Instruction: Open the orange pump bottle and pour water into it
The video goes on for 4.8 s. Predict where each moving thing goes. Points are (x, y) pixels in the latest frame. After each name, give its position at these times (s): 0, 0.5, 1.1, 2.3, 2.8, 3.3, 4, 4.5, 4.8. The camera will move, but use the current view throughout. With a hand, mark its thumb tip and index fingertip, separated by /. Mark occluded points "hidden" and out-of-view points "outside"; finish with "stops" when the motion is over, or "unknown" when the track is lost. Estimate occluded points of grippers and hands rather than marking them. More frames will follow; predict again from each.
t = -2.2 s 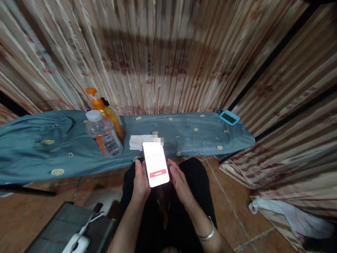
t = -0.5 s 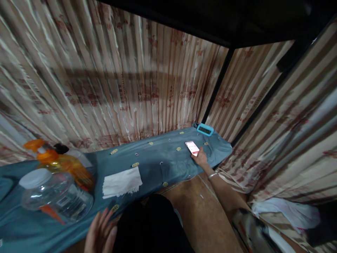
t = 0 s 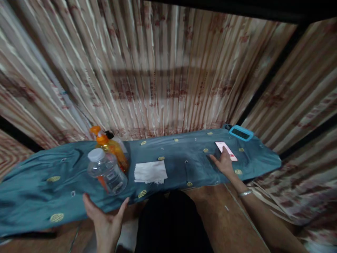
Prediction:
clear plastic water bottle: (108, 174) (107, 170) (110, 176) (109, 173) (111, 166) (110, 169) stops
white bottle cap: (96, 155) (99, 155) hidden (196, 161) stops
orange translucent bottle: (115, 153) (115, 153) (115, 153) (113, 150) (143, 152) (143, 161) (153, 161) (152, 157) (152, 156)
orange pump head with tube: (98, 134) (98, 134) (98, 134) (98, 135) (139, 123) (138, 143) (154, 143) (151, 137) (151, 136)
left hand: (130, 198)/(86, 193) (122, 175)/(102, 173) (122, 181)/(109, 178) (123, 181)/(109, 179) (124, 172)/(108, 169) (156, 169)/(126, 156) (162, 169)/(143, 152) (160, 163)/(142, 147) (159, 161)/(141, 147)
right hand: (210, 153)/(215, 146) (132, 175)/(134, 163) (91, 169)/(96, 162) (95, 145)/(101, 140) (135, 135)/(141, 132) (132, 152)/(139, 145) (148, 149)/(151, 144) (147, 146)/(148, 141) (146, 144)/(149, 138)

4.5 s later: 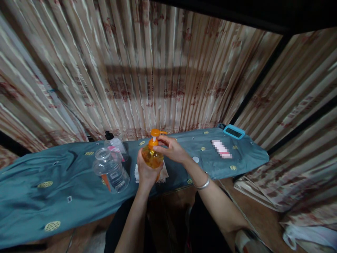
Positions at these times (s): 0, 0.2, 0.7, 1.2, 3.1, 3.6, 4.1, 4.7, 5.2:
clear plastic water bottle: (112, 171) (112, 171) (112, 171) (112, 171) (112, 171) (112, 171) (112, 171) (111, 170) (155, 186)
orange pump head with tube: (155, 137) (154, 137) (152, 136) (154, 131) (181, 148) stops
right hand: (150, 146)/(150, 142) (149, 144)/(151, 138) (148, 145)/(149, 140) (147, 144)/(146, 137) (182, 152)/(181, 144) (152, 175)/(152, 164) (149, 165)/(151, 159) (163, 200)/(169, 176) (185, 202)/(165, 192)

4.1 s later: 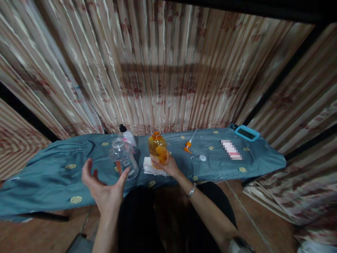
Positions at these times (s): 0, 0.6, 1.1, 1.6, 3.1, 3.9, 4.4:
clear plastic water bottle: (124, 159) (124, 158) (162, 174) (183, 178) (186, 171) (190, 169) (191, 171)
orange translucent bottle: (158, 150) (160, 142) (160, 142) (160, 142) (158, 149) stops
left hand: (129, 168)/(90, 159) (135, 160)/(119, 155) (173, 185)/(165, 170) (167, 178)/(162, 155) (163, 151)/(153, 139) (166, 153)/(158, 140) (165, 152)/(158, 140)
right hand: (157, 158)/(159, 153) (169, 190)/(175, 169) (189, 192)/(170, 182) (203, 195)/(186, 188) (202, 184)/(193, 178) (207, 182)/(200, 176) (213, 188)/(204, 180)

